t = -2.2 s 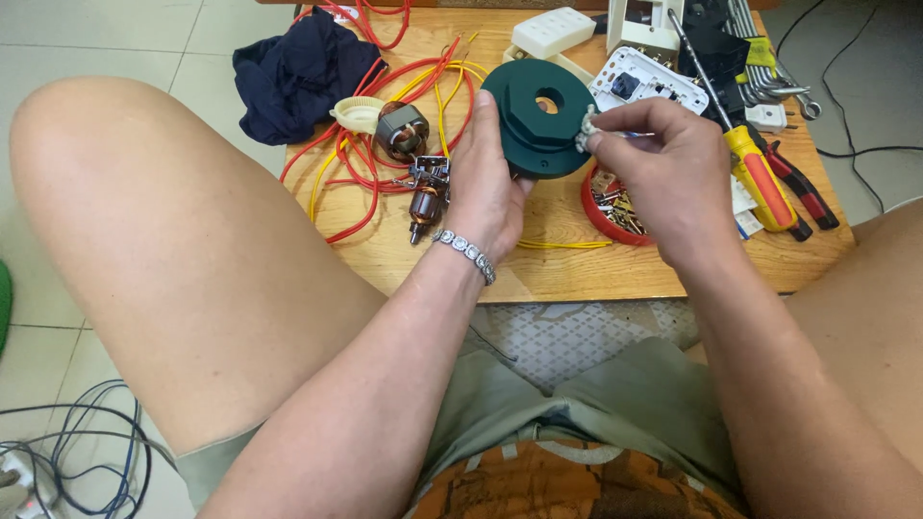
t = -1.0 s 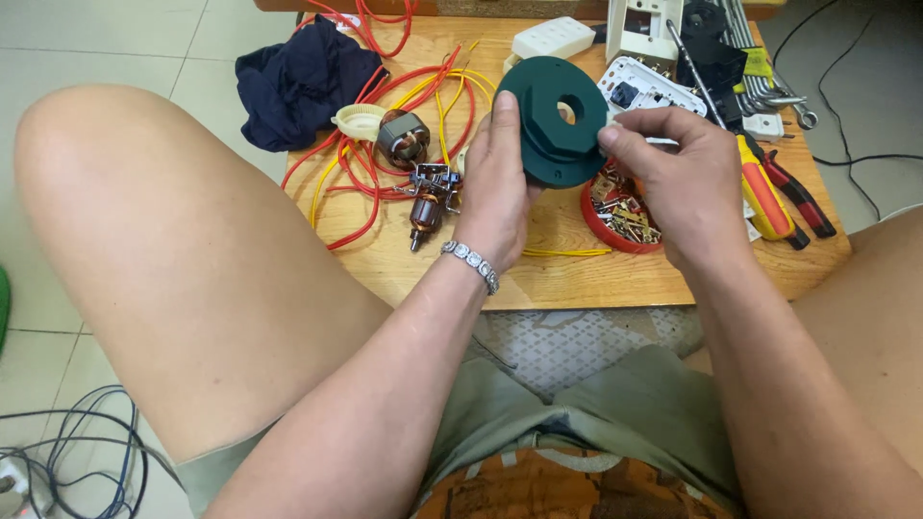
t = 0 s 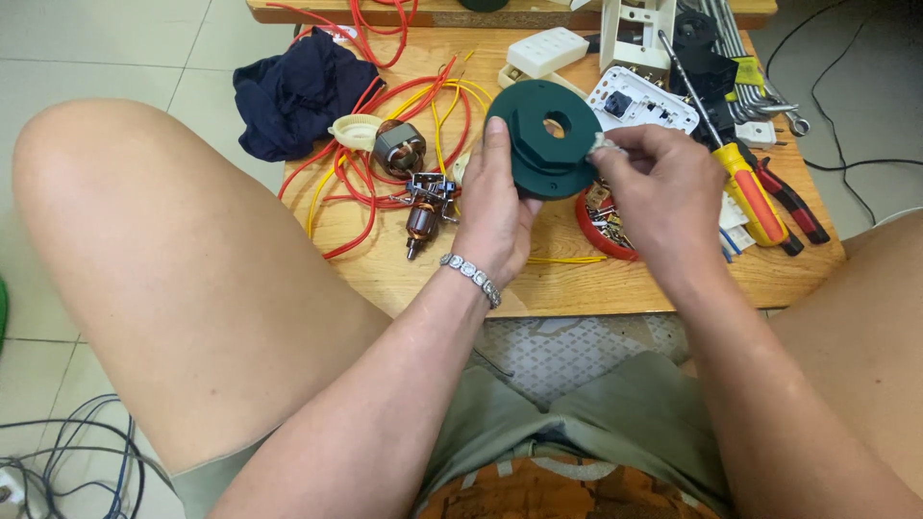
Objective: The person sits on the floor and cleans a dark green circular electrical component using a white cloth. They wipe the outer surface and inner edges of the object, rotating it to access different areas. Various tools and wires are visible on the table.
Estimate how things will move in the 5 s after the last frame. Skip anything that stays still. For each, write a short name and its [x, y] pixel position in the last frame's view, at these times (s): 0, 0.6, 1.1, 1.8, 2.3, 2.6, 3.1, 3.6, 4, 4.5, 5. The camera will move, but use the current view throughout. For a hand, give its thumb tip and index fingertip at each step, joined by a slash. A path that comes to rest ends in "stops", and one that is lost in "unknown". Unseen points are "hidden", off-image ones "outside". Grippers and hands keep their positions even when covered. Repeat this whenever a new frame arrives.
dark green round plastic housing: [544, 138] [555, 140] [518, 134] [553, 117] [566, 199] [549, 159] [531, 156] [530, 141] [559, 152] [562, 167] [563, 169]
small white cloth wad: [598, 146] [611, 131] [533, 165] [581, 144] [594, 149] [592, 133] [570, 145] [601, 138] [618, 128] [590, 123] [572, 158]
left hand: [493, 114]/[513, 120] [499, 116]/[522, 120] [472, 123]/[491, 121] [539, 121]/[581, 146] [562, 124]/[583, 153] [550, 115]/[550, 151] [509, 113]/[526, 144] [476, 104]/[507, 108] [501, 118]/[524, 116] [503, 106]/[586, 126] [539, 110]/[592, 133]
right hand: [605, 157]/[607, 140] [615, 147]/[614, 135] [537, 177]/[538, 160] [566, 142]/[571, 128] [570, 149]/[572, 140] [598, 143]/[600, 130] [572, 162]/[579, 147] [610, 146]/[613, 141] [635, 126]/[628, 113] [603, 133]/[608, 118] [577, 167]/[575, 142]

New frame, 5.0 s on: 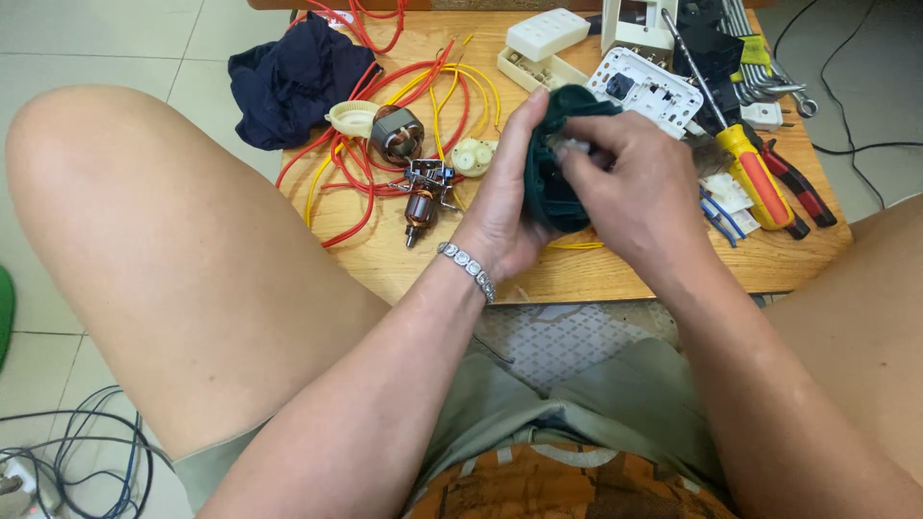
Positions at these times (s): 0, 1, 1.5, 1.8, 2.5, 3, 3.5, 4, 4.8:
dark green round plastic housing: [560, 159] [550, 166] [544, 168] [553, 164] [543, 147] [546, 155] [555, 165] [546, 167] [548, 177]
small white cloth wad: [568, 147] [540, 138] [535, 145] [531, 153] [522, 169] [523, 172] [537, 154] [520, 160] [534, 206]
left hand: [534, 98]/[588, 121] [509, 85]/[575, 123] [509, 89]/[558, 130] [560, 115]/[558, 100] [496, 97]/[555, 116] [491, 90]/[569, 119] [507, 103]/[563, 132] [496, 106]/[556, 132] [530, 110]/[545, 145]
right hand: [574, 156]/[572, 131] [543, 169]/[526, 151] [546, 176]/[537, 150] [544, 192]/[548, 183] [539, 171]/[529, 165] [560, 191]/[537, 170] [549, 159]/[559, 163] [551, 184]/[523, 170] [551, 195]/[549, 208]

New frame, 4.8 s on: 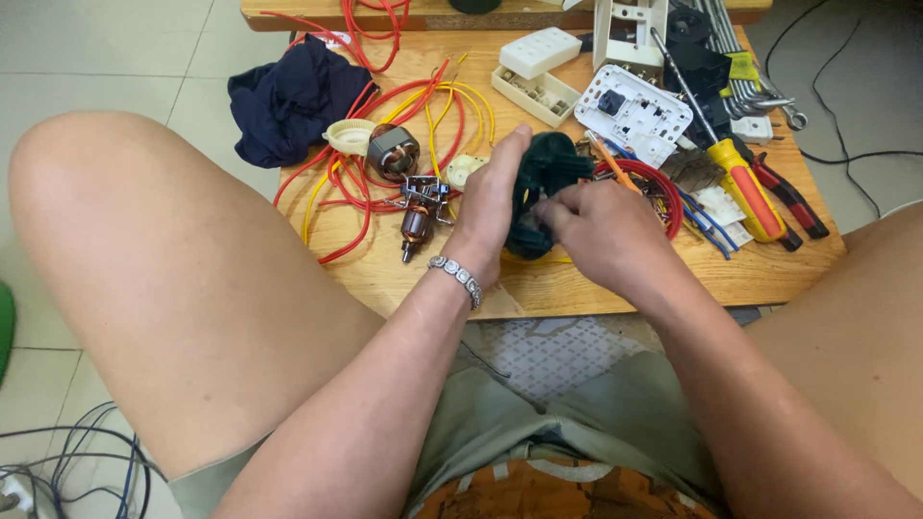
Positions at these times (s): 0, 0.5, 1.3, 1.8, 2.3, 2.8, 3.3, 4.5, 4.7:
dark green round plastic housing: [545, 190] [542, 175] [583, 167] [508, 135] [530, 137] [570, 170] [562, 200] [554, 173] [557, 172]
small white cloth wad: [532, 219] [525, 193] [577, 155] [617, 126] [626, 113] [558, 148] [539, 197] [601, 147] [600, 146]
left hand: [527, 126]/[542, 158] [492, 118]/[535, 131] [590, 172]/[608, 115] [420, 98]/[507, 92] [440, 102]/[532, 96] [514, 118]/[573, 131] [521, 131]/[570, 161] [497, 117]/[541, 115] [499, 115]/[547, 124]
right hand: [549, 208]/[547, 220] [583, 166]/[574, 168] [594, 172]/[608, 190] [637, 130]/[624, 136] [638, 123]/[636, 111] [578, 165]/[574, 143] [541, 212]/[540, 192] [608, 142]/[609, 129] [588, 160]/[604, 132]

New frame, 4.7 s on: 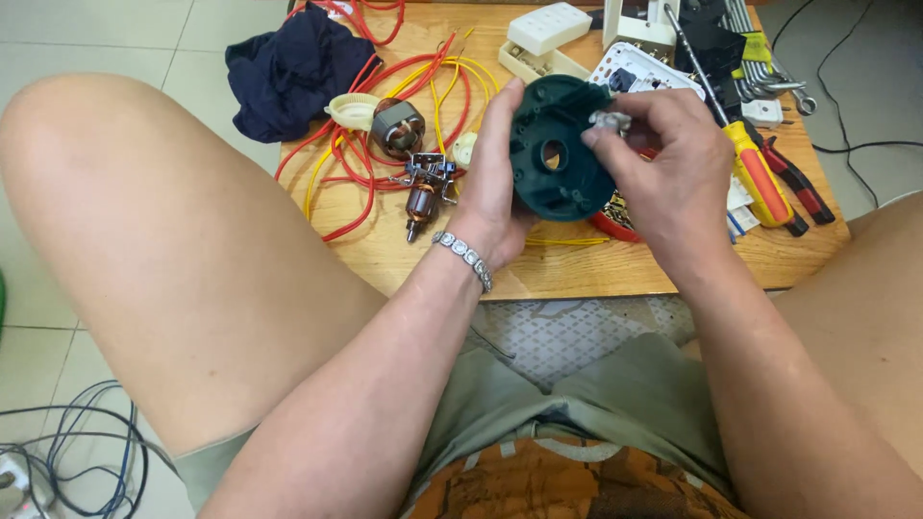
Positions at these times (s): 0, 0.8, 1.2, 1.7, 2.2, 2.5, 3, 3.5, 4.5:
dark green round plastic housing: [564, 148] [570, 162] [549, 147] [542, 144] [565, 146] [559, 137] [569, 155] [565, 163] [581, 176]
small white cloth wad: [609, 123] [599, 145] [591, 142] [611, 133] [606, 128] [606, 130] [607, 125] [609, 140] [639, 120]
left hand: [507, 87]/[554, 99] [561, 97]/[571, 101] [503, 82]/[521, 92] [495, 93]/[508, 85] [540, 87]/[553, 78] [505, 81]/[544, 79] [506, 92]/[559, 108] [512, 91]/[563, 111] [527, 91]/[573, 145]
right hand: [596, 137]/[613, 108] [608, 144]/[608, 136] [584, 151]/[588, 135] [620, 123]/[617, 126] [605, 133]/[608, 134] [621, 116]/[627, 146] [618, 116]/[615, 106] [621, 137]/[615, 122] [638, 128]/[622, 113]

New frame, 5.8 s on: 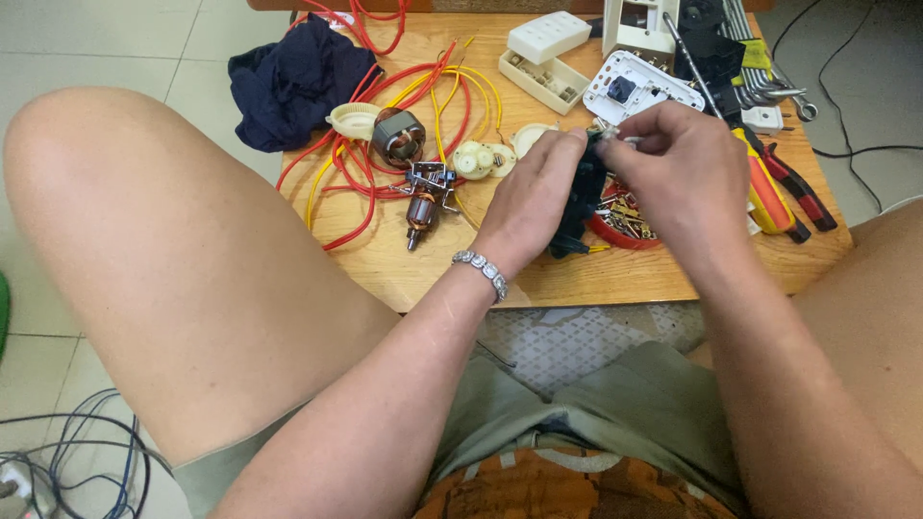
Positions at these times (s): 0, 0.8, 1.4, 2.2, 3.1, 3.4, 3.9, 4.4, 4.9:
dark green round plastic housing: [580, 198] [580, 183] [571, 196] [572, 169] [573, 177] [563, 166] [558, 166] [550, 148] [501, 123]
small white cloth wad: [604, 130] [591, 107] [574, 128] [570, 123] [547, 181] [569, 205] [538, 198] [520, 190] [570, 131]
left hand: [573, 133]/[585, 164] [534, 105]/[576, 127] [556, 132]/[575, 149] [523, 96]/[574, 120] [529, 99]/[565, 130] [522, 94]/[557, 121] [519, 112]/[551, 127] [502, 99]/[539, 109] [422, 70]/[499, 80]
right hand: [613, 147]/[623, 140] [592, 123]/[612, 97] [577, 144]/[580, 141] [576, 137]/[577, 126] [552, 183]/[548, 177] [584, 207]/[581, 204] [551, 205]/[557, 200] [536, 192]/[534, 196] [579, 142]/[584, 133]

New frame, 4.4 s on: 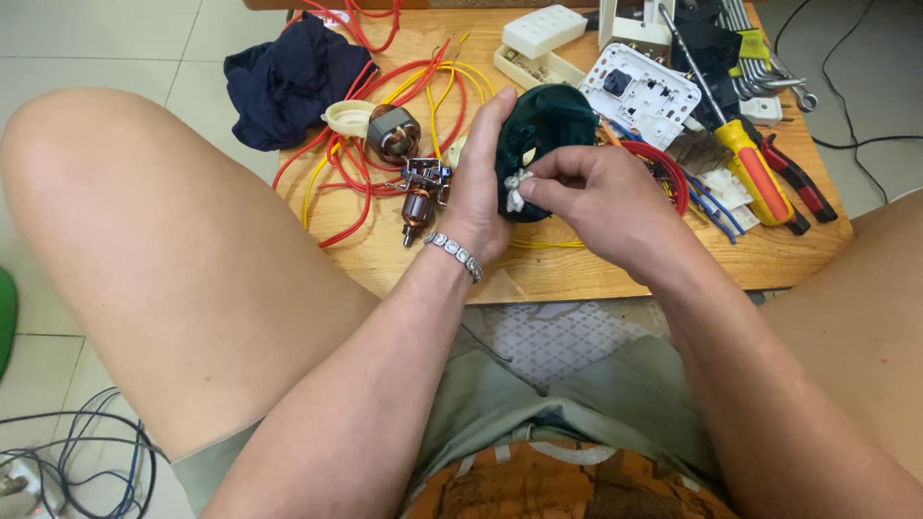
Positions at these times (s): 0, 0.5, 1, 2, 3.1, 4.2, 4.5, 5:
dark green round plastic housing: [545, 147] [496, 123] [487, 110] [476, 98] [480, 105] [494, 108] [523, 113] [533, 119]
small white cloth wad: [516, 189] [564, 130] [533, 169] [503, 162] [498, 160] [531, 171] [554, 168] [557, 156]
left hand: [496, 99]/[534, 108] [417, 71]/[493, 79] [419, 79]/[473, 67] [409, 84]/[438, 51] [411, 81]/[463, 58] [424, 63]/[485, 56] [467, 77]/[491, 48] [487, 80]/[519, 73]
right hand: [532, 191]/[530, 195] [573, 141]/[577, 131] [534, 177]/[539, 184] [510, 176]/[508, 168] [513, 178]/[498, 129] [540, 178]/[538, 163] [547, 178]/[549, 169] [563, 167]/[564, 155]

